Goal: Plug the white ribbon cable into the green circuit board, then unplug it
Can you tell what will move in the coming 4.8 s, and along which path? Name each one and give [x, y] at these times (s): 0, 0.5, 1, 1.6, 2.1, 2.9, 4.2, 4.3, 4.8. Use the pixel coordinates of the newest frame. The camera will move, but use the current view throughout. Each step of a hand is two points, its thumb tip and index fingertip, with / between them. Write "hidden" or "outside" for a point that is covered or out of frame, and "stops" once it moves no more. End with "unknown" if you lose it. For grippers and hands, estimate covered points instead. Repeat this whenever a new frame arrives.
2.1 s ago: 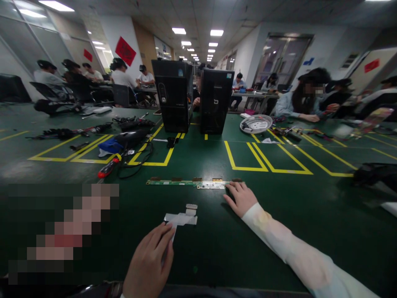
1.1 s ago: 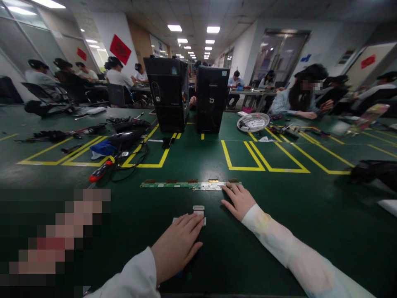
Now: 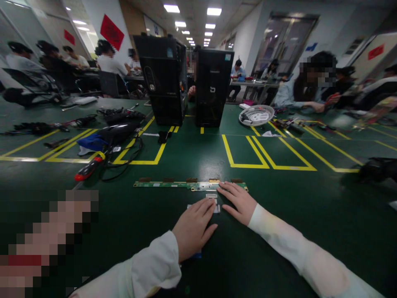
white ribbon cable: [198, 212] [198, 210] [198, 210] [198, 209] [198, 209] [198, 230] stops
long green circuit board: [191, 185] [191, 185] [191, 185] [192, 184] [192, 190] [191, 199] stops
left hand: [215, 226]/[217, 204] [217, 223]/[217, 202] [217, 221]/[217, 201] [216, 221]/[217, 200] [214, 218]/[217, 199] [218, 256]/[221, 228] [216, 250]/[221, 218] [216, 251]/[221, 218] [217, 247]/[222, 218]

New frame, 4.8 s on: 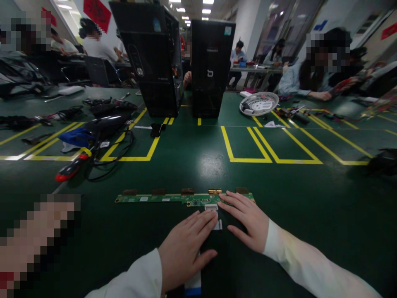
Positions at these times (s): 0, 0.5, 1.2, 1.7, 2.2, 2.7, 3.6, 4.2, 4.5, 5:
white ribbon cable: [196, 233] [196, 230] [196, 230] [195, 230] [197, 230] [260, 227] [320, 200] [331, 179] [330, 180] [330, 187]
long green circuit board: [185, 198] [186, 206] [180, 215] [177, 218] [182, 218] [268, 223] [370, 217] [371, 189] [367, 186] [361, 183]
left hand: [215, 253]/[220, 220] [193, 220]/[200, 201] [147, 252]/[155, 230] [151, 252]/[159, 229] [152, 250]/[160, 228] [150, 251]/[156, 233] stops
right hand: [230, 226]/[219, 204] [229, 222]/[219, 203] [228, 217]/[218, 203] [220, 221]/[208, 210] [218, 242]/[207, 215] [283, 246]/[271, 216] [339, 223]/[342, 209] [344, 190]/[352, 189] [343, 188]/[350, 189] [343, 191]/[351, 193]

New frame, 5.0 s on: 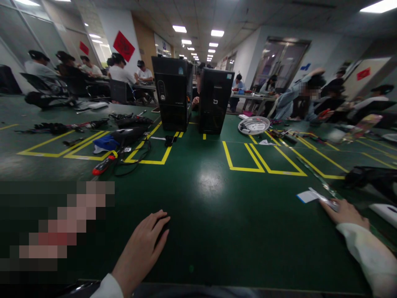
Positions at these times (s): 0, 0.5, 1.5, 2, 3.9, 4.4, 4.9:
white ribbon cable: [314, 195] [310, 195] [233, 202] [181, 223] hidden [173, 224] [173, 224]
long green circuit board: [325, 185] [329, 188] [329, 188] [329, 188] [312, 197] [308, 197] [291, 195]
right hand: [324, 198]/[332, 202] [331, 209]/[324, 206] [252, 210]/[242, 200] [200, 240]/[192, 219] [329, 223]/[341, 216] [331, 216]/[346, 219] [325, 216]/[319, 210]

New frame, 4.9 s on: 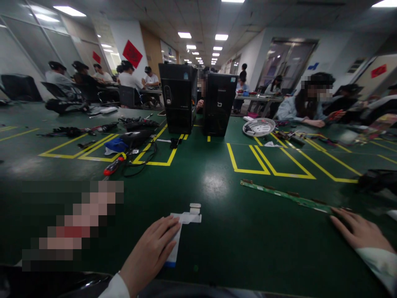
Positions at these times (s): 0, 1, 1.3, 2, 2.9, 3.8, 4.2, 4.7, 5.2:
white ribbon cable: [177, 224] [178, 224] [178, 224] [191, 228] [204, 223] [204, 215] stops
long green circuit board: [298, 199] [207, 192] [207, 192] [201, 188] stops
left hand: [173, 240]/[182, 223] [174, 241]/[183, 226] [174, 242]/[183, 226] [186, 251]/[197, 231] [220, 229]/[224, 213] [226, 232]/[223, 209] [226, 233]/[221, 206] [226, 232]/[221, 206] [225, 229]/[221, 205]
right hand: [335, 221]/[329, 214] [240, 207]/[239, 198] [240, 209]/[233, 199] [226, 203]/[219, 196] [229, 203]/[220, 195] stops

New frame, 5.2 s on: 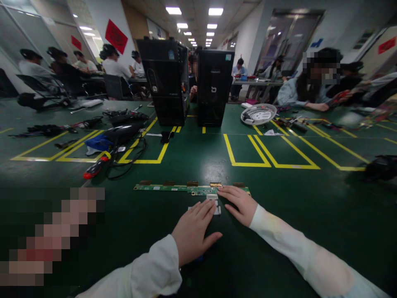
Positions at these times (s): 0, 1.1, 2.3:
left hand: [222, 234]/[217, 205] [216, 223]/[218, 205] [173, 224]/[180, 212]
right hand: [226, 205]/[217, 193] [227, 205]/[217, 193] [225, 206]/[212, 200]

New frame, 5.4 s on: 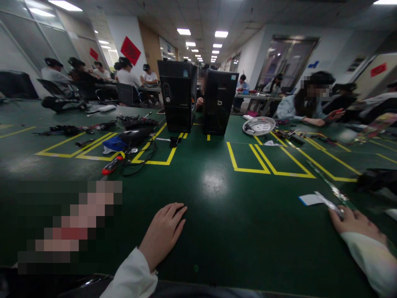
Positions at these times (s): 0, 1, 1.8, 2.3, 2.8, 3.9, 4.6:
white ribbon cable: [318, 199] [229, 203] [187, 233] stops
long green circuit board: [336, 192] [336, 192] [336, 192] [337, 192] [320, 196] [247, 188] [192, 191]
right hand: [330, 205]/[338, 204] [246, 215]/[238, 202] [223, 227]/[214, 207] [328, 196]/[343, 200] [317, 203]/[322, 202] [270, 210]/[273, 198] [224, 210]/[221, 196]

